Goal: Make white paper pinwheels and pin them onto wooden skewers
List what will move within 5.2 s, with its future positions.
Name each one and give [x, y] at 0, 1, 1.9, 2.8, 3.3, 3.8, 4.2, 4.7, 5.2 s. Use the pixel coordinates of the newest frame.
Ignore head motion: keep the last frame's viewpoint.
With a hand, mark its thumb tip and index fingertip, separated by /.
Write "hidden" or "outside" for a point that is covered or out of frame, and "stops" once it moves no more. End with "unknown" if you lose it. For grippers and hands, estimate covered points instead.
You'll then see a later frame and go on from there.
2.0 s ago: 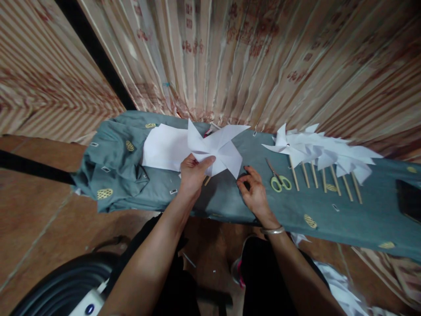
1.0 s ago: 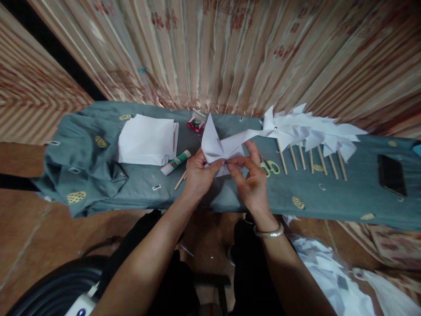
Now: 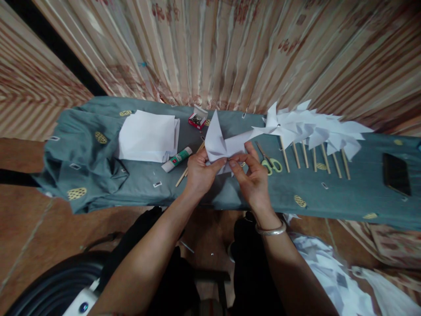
white paper pinwheel: [226, 150] [226, 152] [229, 158] [229, 159] [228, 163] stops
small metal thumbtack: [228, 159] [228, 160] [230, 164] [230, 166] [228, 167] stops
left hand: [227, 159]/[224, 156] [228, 160]/[226, 157] [230, 165]/[226, 160] [230, 166]/[227, 164] [229, 167]/[225, 167] stops
right hand: [230, 162]/[230, 162] [230, 162]/[231, 162] [230, 166]/[242, 148] [229, 168]/[238, 156] [229, 167]/[238, 151] [228, 167]/[236, 152] [228, 167]/[236, 153] stops

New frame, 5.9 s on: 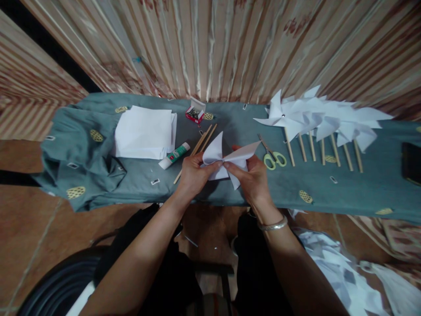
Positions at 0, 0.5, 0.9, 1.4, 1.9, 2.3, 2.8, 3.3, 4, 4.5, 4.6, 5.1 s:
white paper pinwheel: [224, 160] [223, 160] [223, 160] [223, 160] [222, 161] [222, 160] [222, 161] [220, 160] [219, 164] [221, 163] [223, 163] [236, 157]
small metal thumbtack: [223, 162] [222, 162] [221, 163] [220, 163] [220, 165] [220, 164] [219, 164] [220, 162] [219, 167] [222, 167] [223, 167] [238, 161]
left hand: [224, 163]/[220, 161] [221, 162]/[219, 160] [220, 162]/[219, 159] [221, 162]/[219, 161] [219, 163]/[218, 161] [219, 164]/[219, 161] [219, 163]/[218, 161] [220, 163]/[218, 160] [221, 169]/[219, 163] [224, 170]/[221, 165] [226, 170]/[223, 166] [215, 146]/[218, 150]

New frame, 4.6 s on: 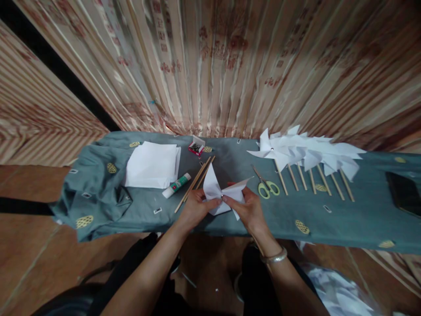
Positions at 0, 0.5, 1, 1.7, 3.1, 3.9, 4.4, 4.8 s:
white paper pinwheel: [221, 194] [232, 189] [224, 195] [235, 196] [228, 233] [236, 239] stops
wooden skewer: [197, 177] [197, 177] [206, 164] [228, 187] [222, 217] [227, 221] [228, 221] [233, 224]
small metal thumbtack: [222, 197] [234, 192] [232, 192] [227, 193] [221, 231] [230, 232] stops
left hand: [223, 202]/[221, 196] [214, 179]/[217, 181] [205, 172]/[208, 170] [226, 190]/[227, 190] [221, 221]/[223, 220] [222, 227]/[227, 226] [222, 227]/[227, 230] [224, 231]/[225, 229]
right hand: [221, 196]/[227, 186] [235, 191]/[239, 184] [229, 198]/[232, 185] [243, 201]/[247, 185] [246, 242]/[250, 212] [259, 252]/[268, 219] [262, 248]/[265, 219] [258, 247]/[263, 217]

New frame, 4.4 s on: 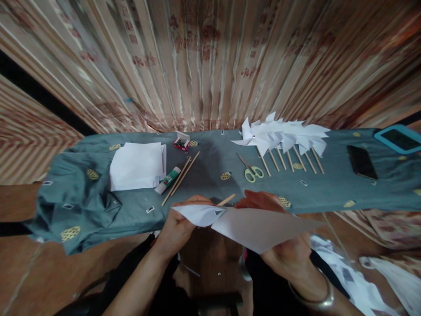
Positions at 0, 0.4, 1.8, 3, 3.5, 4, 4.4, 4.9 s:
white paper pinwheel: [225, 219] [225, 220] [228, 225] [226, 223] [225, 224] [226, 224] [223, 206] [217, 197]
wooden skewer: [217, 205] [222, 207] [212, 215] [218, 210] [216, 211] [205, 218] [189, 219] [197, 246]
left hand: [213, 212]/[218, 213] [214, 214]/[215, 213] [209, 222]/[221, 214] [207, 220]/[217, 214] [205, 219]/[218, 214] [200, 231]/[212, 215] [201, 217]/[212, 216] [211, 216]/[213, 224]
right hand: [247, 221]/[246, 194] [244, 221]/[244, 193] [245, 229]/[247, 196] [245, 225]/[239, 206] [244, 227]/[240, 205] [244, 225]/[245, 200] [237, 209]/[234, 193] [225, 200]/[223, 190]

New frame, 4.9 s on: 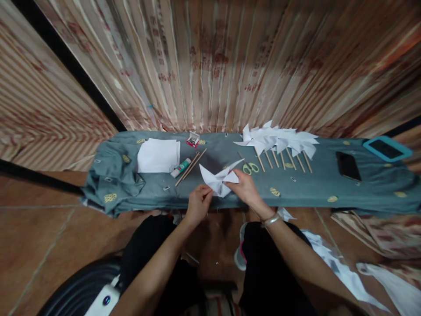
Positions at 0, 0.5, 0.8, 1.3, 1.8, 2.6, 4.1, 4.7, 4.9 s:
white paper pinwheel: [218, 180] [209, 193] [209, 194] [208, 194] [209, 193] [210, 191] [211, 189] [218, 179] [221, 175]
wooden skewer: [202, 209] [205, 227] [207, 225] [207, 226] [209, 224] [211, 223] [205, 218] hidden hidden
small metal thumbtack: hidden hidden hidden hidden hidden [212, 189] [213, 189] [220, 180] [222, 177]
left hand: [213, 193]/[215, 198] [215, 204]/[213, 205] [215, 205]/[213, 206] [214, 205]/[214, 205] [213, 203]/[214, 206] [214, 203]/[214, 204] [212, 201]/[212, 204] [215, 191]/[215, 194] [218, 187]/[217, 190]
right hand: [225, 183]/[224, 177] [214, 191]/[212, 187] [214, 192]/[211, 189] [215, 192]/[213, 190] [215, 192]/[215, 189] [215, 190]/[211, 178] [216, 188]/[213, 181] [223, 180]/[221, 169] [227, 179]/[225, 170]

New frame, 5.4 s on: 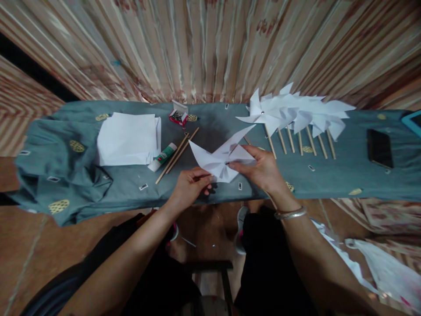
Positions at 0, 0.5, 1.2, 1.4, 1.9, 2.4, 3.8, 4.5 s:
white paper pinwheel: [224, 162] [222, 161] [222, 158] [223, 156] [224, 160] [216, 164] stops
wooden skewer: hidden hidden hidden [204, 168] [200, 170] [189, 176] stops
small metal thumbtack: [227, 163] [223, 163] [222, 161] [224, 159] [225, 163] [218, 165] stops
left hand: [218, 179]/[217, 179] [210, 176]/[213, 177] [204, 172]/[211, 174] [202, 169]/[209, 166] [202, 165]/[209, 162] [219, 171]/[215, 167] stops
right hand: [228, 164]/[229, 151] [222, 166]/[224, 154] [221, 163]/[226, 155] [224, 163]/[229, 154] [224, 166]/[228, 156] [216, 168]/[222, 158] [227, 168]/[239, 136] [233, 170]/[226, 156]

